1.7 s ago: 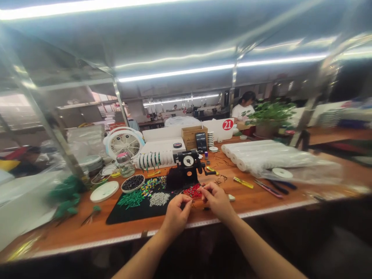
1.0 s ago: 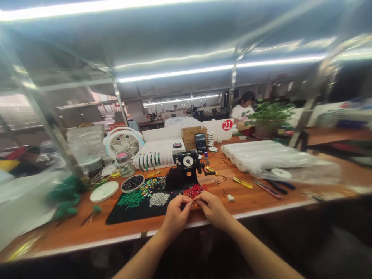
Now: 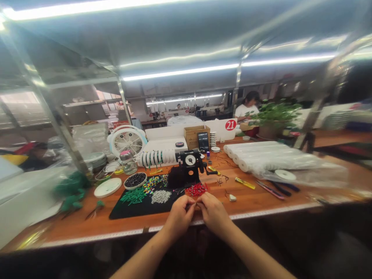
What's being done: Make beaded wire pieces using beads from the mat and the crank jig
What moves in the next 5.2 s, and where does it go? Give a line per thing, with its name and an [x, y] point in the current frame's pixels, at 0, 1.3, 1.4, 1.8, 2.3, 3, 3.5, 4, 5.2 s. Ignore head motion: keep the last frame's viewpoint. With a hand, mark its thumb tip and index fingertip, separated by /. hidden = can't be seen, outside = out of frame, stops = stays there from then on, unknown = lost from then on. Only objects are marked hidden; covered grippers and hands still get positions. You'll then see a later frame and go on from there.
thin wire piece with dark and green beads: [196, 203] [201, 201] [202, 202] [203, 202] [204, 204] stops
right hand: [201, 202]/[197, 207] [203, 199]/[202, 207] [203, 199]/[204, 208] [203, 200]/[205, 208] [203, 200]/[204, 208] [201, 205]/[203, 212] [204, 203]/[208, 210] [205, 201]/[206, 206] [203, 201]/[202, 202]

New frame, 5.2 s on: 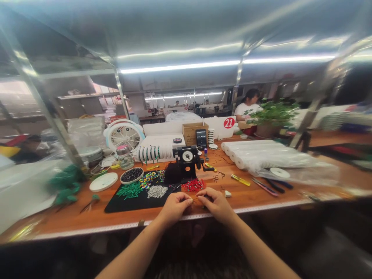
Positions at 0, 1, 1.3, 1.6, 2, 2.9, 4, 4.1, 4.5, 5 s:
thin wire piece with dark and green beads: [196, 199] [196, 200] [204, 206] [197, 212] [203, 211] [219, 207] [219, 207] [219, 207] [219, 207] [195, 202]
left hand: [193, 201]/[192, 206] [193, 203]/[194, 208] [196, 208]/[197, 214] [196, 213]/[199, 219] [196, 213]/[195, 220] [195, 208]/[190, 215] [185, 210]/[182, 213] [185, 211]/[180, 213] [183, 206]/[177, 209] [179, 205]/[175, 207]
right hand: [199, 197]/[197, 198] [200, 199]/[199, 202] [208, 189]/[207, 193] [201, 203]/[199, 203] [199, 197]/[197, 198] [206, 161]/[203, 164] [184, 234]/[179, 240] [185, 232]/[179, 239] [187, 212]/[185, 217] [188, 202]/[185, 206]

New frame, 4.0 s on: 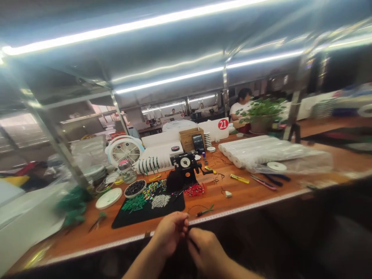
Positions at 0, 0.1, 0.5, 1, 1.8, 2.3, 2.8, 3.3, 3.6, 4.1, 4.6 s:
thin wire piece with dark and green beads: [205, 212] [205, 212] [205, 212] [188, 205] [174, 208] [170, 215] [167, 207] [175, 205] [173, 201] [171, 219] [162, 212]
left hand: [188, 216]/[185, 219] [187, 216]/[183, 219] [185, 212]/[180, 216] [182, 212]/[178, 215] [180, 207]/[183, 214] [177, 207]/[177, 213] [180, 210]/[178, 214] [177, 211]/[182, 212] [180, 211]/[182, 216] [179, 209]/[176, 216] [177, 212]/[180, 216]
right hand: [189, 240]/[185, 247] [190, 238]/[185, 246] [191, 218]/[189, 223] [191, 208]/[188, 213] [181, 195]/[180, 199] [181, 203]/[186, 208] [183, 212]/[173, 212] [179, 198]/[178, 202] [183, 199]/[178, 199] [184, 216]/[182, 222] [181, 201]/[179, 209]

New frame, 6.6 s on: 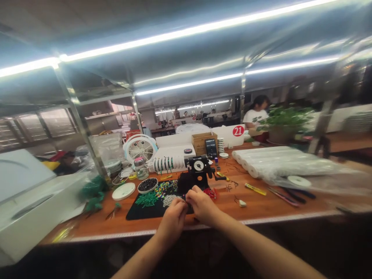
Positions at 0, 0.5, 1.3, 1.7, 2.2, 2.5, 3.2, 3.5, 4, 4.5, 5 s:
thin wire piece with dark and green beads: [187, 202] [185, 205] [192, 207] [187, 209] [187, 207] [190, 203] [194, 204] stops
left hand: [187, 208]/[191, 211] [183, 205]/[184, 209] [188, 208]/[191, 210] [185, 205]/[183, 209] [186, 204]/[185, 209] [190, 204]/[193, 207] [194, 202]/[194, 203] [196, 206]/[196, 209] [197, 207]/[198, 210] [193, 204]/[191, 208] [196, 207]/[195, 210]
right hand: [190, 199]/[187, 203] [188, 207]/[190, 211] [187, 198]/[185, 200] [188, 213]/[186, 218] [190, 209]/[186, 214] [195, 199]/[191, 204] [195, 195]/[197, 200] [196, 197]/[199, 199] [198, 202]/[199, 206] [202, 193]/[203, 195] [194, 201]/[198, 205]

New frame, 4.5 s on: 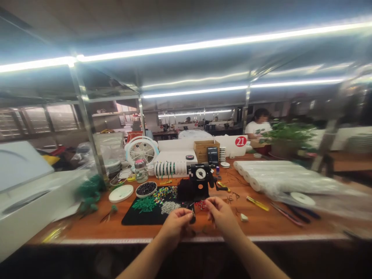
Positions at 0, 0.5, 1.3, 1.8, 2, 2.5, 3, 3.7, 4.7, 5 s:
left hand: [194, 214]/[192, 217] [198, 217]/[196, 220] [197, 217]/[196, 219] [197, 217]/[195, 220] [197, 218]/[196, 221] [201, 218]/[199, 220] [197, 215]/[195, 217] [197, 216]/[196, 219] [198, 218]/[198, 221] [199, 218]/[198, 221]
right hand: [204, 202]/[205, 205] [196, 210]/[199, 215] [198, 215]/[201, 218] [199, 207]/[202, 212] [198, 210]/[198, 210] [200, 212]/[200, 217] [199, 211]/[201, 213] [199, 216]/[203, 215] [202, 220]/[202, 220] [202, 220]/[201, 220]

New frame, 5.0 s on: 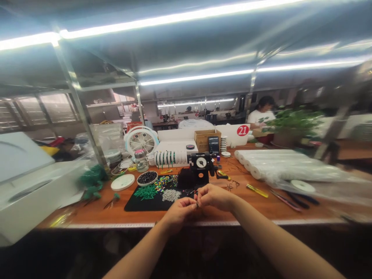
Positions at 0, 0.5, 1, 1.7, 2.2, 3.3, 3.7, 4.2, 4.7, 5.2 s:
thin wire piece with dark and green beads: [197, 203] [197, 205] [197, 206] [197, 206] [188, 206] [185, 217] [185, 219] [188, 225] [185, 216] [189, 221]
left hand: [198, 205]/[197, 208] [199, 205]/[196, 209] [202, 208]/[198, 212] [196, 201]/[194, 204] [190, 206]/[184, 208] [188, 220]/[183, 221] [191, 228]/[185, 232] [190, 237]/[189, 239] [186, 217]/[185, 222] [184, 217]/[187, 218]
right hand: [201, 207]/[200, 207] [201, 207]/[201, 207] [199, 206]/[199, 206] [194, 195]/[195, 198] [186, 200]/[189, 203] [185, 217]/[190, 222] [186, 223]/[192, 228] [188, 221]/[188, 226] [186, 218]/[186, 226] [191, 221]/[189, 228]

